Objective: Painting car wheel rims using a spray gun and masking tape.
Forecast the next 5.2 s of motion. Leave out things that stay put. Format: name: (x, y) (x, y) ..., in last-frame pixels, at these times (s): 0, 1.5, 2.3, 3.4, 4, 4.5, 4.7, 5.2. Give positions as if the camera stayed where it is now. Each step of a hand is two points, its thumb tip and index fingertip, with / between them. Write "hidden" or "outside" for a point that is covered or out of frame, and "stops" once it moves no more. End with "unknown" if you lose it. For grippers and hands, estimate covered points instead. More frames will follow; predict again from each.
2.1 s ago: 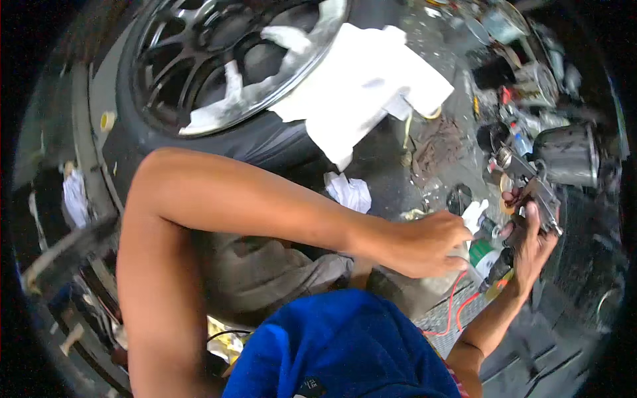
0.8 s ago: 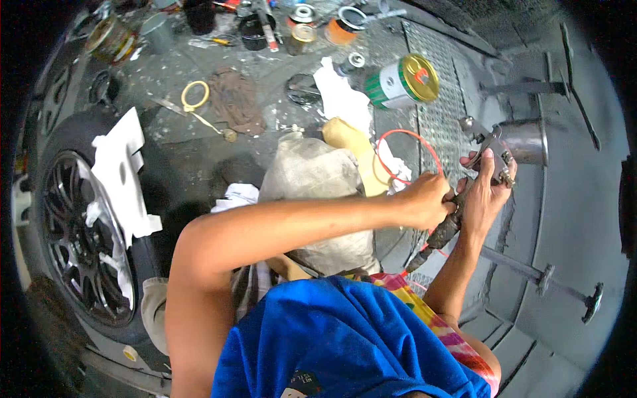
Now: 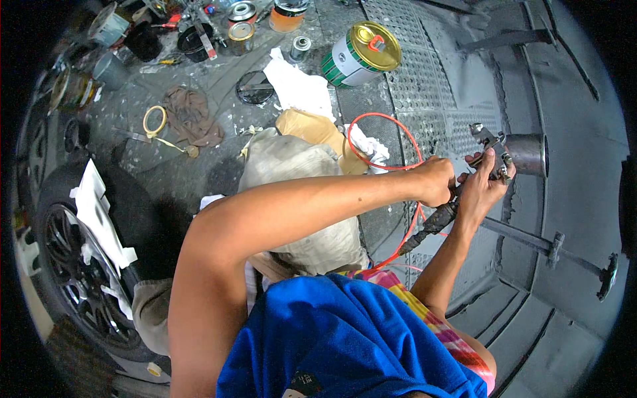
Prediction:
metal spray gun with paint cup: (500, 155) (105, 125) (69, 175) (79, 219) (78, 221) (67, 211) (63, 201) (65, 208)
left hand: (441, 192)/(446, 192) (138, 256)/(116, 242) (143, 270)/(124, 254) (139, 263)/(121, 251) (135, 257)/(117, 245) stops
right hand: (492, 149)/(498, 147) (105, 160)/(104, 86) (72, 193)/(69, 159) (79, 233)/(77, 205) (79, 234)/(74, 207) (65, 225)/(63, 195) (62, 217)/(61, 186) (65, 225)/(64, 191)

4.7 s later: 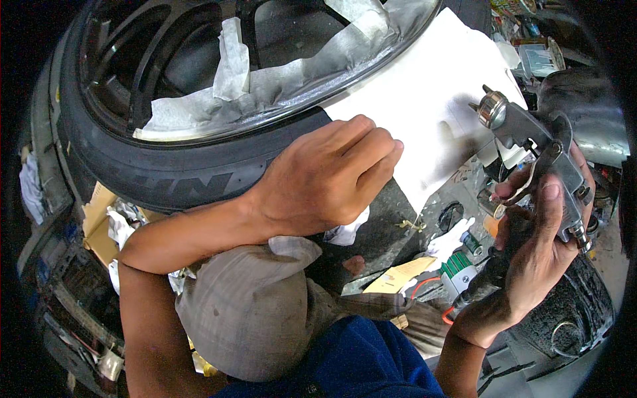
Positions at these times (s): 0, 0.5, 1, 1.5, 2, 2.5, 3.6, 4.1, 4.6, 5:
metal spray gun with paint cup: (552, 149) (547, 153) (540, 172) (555, 158) (571, 149) (545, 164) (515, 170) (520, 164) (540, 156) (531, 155)
left hand: (362, 182)/(394, 144) (362, 180)/(393, 146) (364, 179)/(394, 146) (366, 180)/(395, 148) (364, 180)/(393, 147) (361, 179)/(390, 146) (358, 152)/(384, 142) (361, 164)/(387, 139) unknown
right hand: (557, 171)/(556, 142) (549, 169)/(549, 143) (541, 196)/(547, 161) (559, 181)/(554, 152) (570, 176)/(570, 148) (551, 187)/(556, 156) (514, 196)/(524, 157) (514, 192)/(527, 157) (540, 179)/(544, 147) (535, 176)/(539, 145)

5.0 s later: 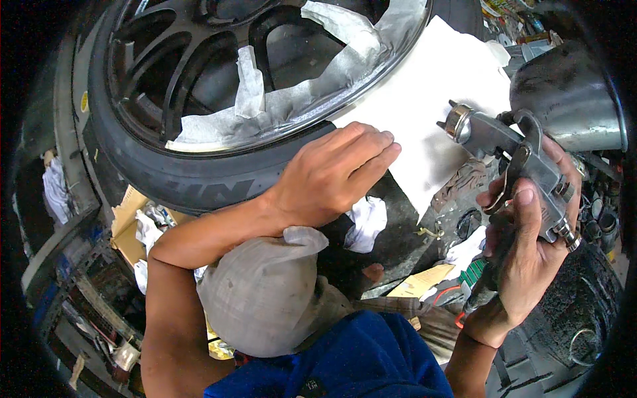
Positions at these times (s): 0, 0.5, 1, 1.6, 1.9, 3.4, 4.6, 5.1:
metal spray gun with paint cup: (526, 149) (526, 144) (550, 117) (538, 129) (515, 163) (535, 171) (452, 201) (507, 177)
right hand: (528, 169)/(536, 139) (529, 163)/(537, 133) (554, 136)/(551, 116) (540, 157)/(541, 127) (517, 189)/(527, 154) (528, 196)/(544, 163) (430, 240)/(478, 187) (502, 208)/(523, 167)

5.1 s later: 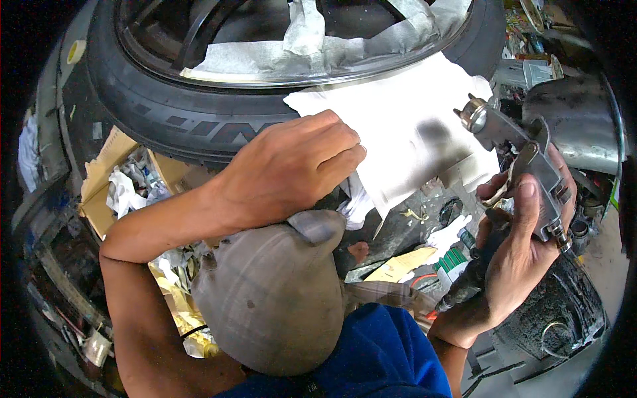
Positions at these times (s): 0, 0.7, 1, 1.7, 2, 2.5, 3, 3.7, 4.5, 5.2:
metal spray gun with paint cup: (532, 151) (502, 157) (467, 156) (456, 151) (437, 159) (460, 152) (504, 159) (499, 172) (493, 176) (478, 168)
left hand: (332, 174)/(358, 152) (310, 176)/(333, 153) (281, 172)/(304, 150) (261, 171)/(285, 148) (261, 171)/(285, 149) (262, 173)/(284, 149) (259, 175)/(282, 150) (294, 175)/(318, 153) (306, 167)/(326, 145) (313, 164)/(330, 143)
right hand: (535, 170)/(540, 147) (505, 180)/(517, 151) (460, 184)/(485, 149) (445, 182)/(478, 146) (416, 192)/(467, 144) (446, 181)/(480, 146) (503, 182)/(516, 155) (495, 202)/(513, 169) (487, 210)/(506, 176) (464, 203)/(490, 169)

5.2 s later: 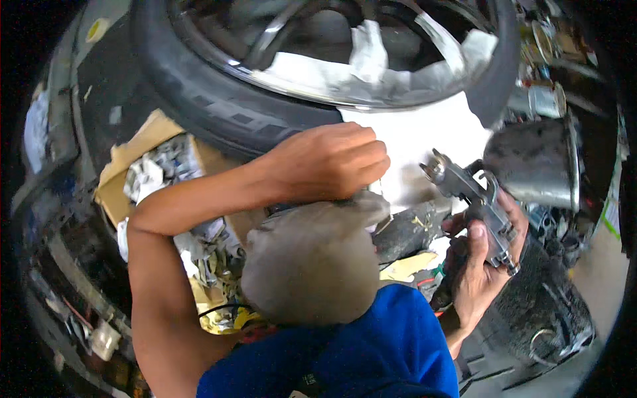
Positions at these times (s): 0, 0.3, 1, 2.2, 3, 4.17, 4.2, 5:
metal spray gun with paint cup: (485, 197) (490, 202) (483, 201) (466, 206) (497, 199) (510, 197) (513, 196) (525, 196)
left hand: (358, 178)/(374, 163) (351, 180)/(374, 166) (354, 182)/(380, 167) (338, 183)/(363, 166) (335, 185)/(361, 166) (366, 183)/(390, 168) (367, 183)/(391, 168) (383, 181)/(406, 162)
right hand: (473, 221)/(493, 198) (477, 221)/(496, 202) (467, 223)/(493, 200) (447, 236)/(472, 202) (489, 214)/(505, 200) (504, 212)/(517, 194) (510, 210)/(521, 193) (529, 208)/(535, 191)

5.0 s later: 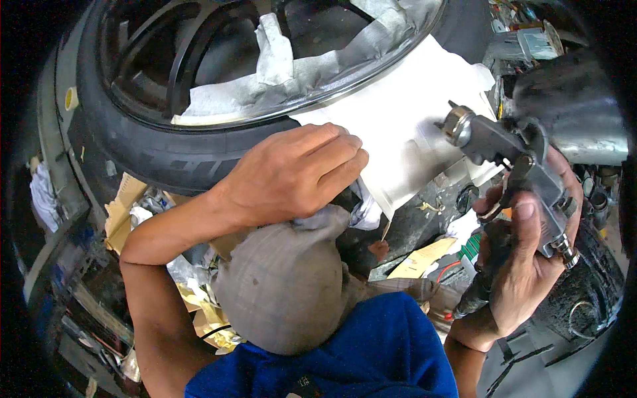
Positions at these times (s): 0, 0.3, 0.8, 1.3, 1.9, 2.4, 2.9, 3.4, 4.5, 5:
metal spray gun with paint cup: (530, 159) (531, 138) (543, 138) (551, 124) (566, 139) (551, 141) (542, 112) (551, 87) (550, 109) (550, 99)
left hand: (341, 180)/(359, 152) (350, 177)/(369, 146) (360, 164)/(389, 137) (384, 152)/(411, 126) (441, 128)/(442, 104) (436, 126)/(449, 104) (437, 118)/(450, 95) (437, 114)/(452, 97) (430, 115)/(441, 98) (428, 122)/(441, 103)
right hand: (536, 179)/(544, 148) (534, 159)/(541, 132) (551, 155)/(554, 129) (553, 144)/(557, 121) (575, 163)/(575, 140) (552, 164)/(557, 139) (547, 131)/(550, 111) (558, 105)/(557, 90) (554, 130)/(555, 106) (550, 117)/(550, 94)

